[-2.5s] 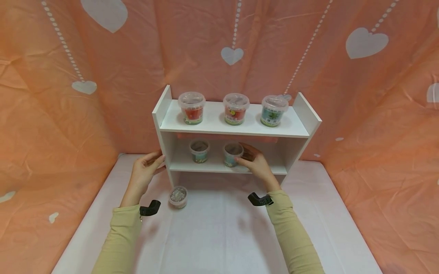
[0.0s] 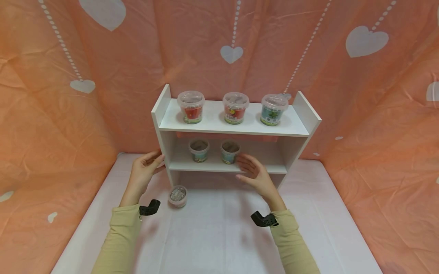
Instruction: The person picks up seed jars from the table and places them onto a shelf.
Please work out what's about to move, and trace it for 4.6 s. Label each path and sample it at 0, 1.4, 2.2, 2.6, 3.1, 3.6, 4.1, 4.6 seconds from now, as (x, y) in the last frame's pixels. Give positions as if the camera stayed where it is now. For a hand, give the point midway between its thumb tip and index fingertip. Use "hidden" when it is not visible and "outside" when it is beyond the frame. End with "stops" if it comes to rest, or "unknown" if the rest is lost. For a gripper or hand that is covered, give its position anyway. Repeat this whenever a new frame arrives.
right hand: (236, 166) (202, 187) (195, 194) (193, 197) (189, 198) (185, 196) (181, 196) (177, 196)

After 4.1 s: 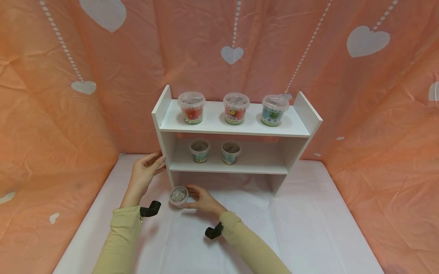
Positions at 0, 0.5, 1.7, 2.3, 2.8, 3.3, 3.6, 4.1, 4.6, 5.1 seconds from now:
small clear seed jar with grey contents: (179, 196) (179, 197) (188, 197) (201, 197) (211, 198) (220, 198) (225, 199) (235, 195) (245, 190) (253, 181)
right hand: (181, 197) (178, 197) (186, 196) (200, 196) (210, 197) (219, 198) (225, 198) (235, 196) (245, 190) (254, 181)

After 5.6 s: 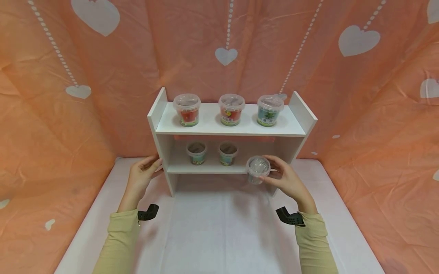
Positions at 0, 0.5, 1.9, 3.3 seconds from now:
small clear seed jar with grey contents: (258, 170) (260, 163) (260, 157) (259, 155)
right hand: (258, 168) (259, 160) (259, 153) (260, 150)

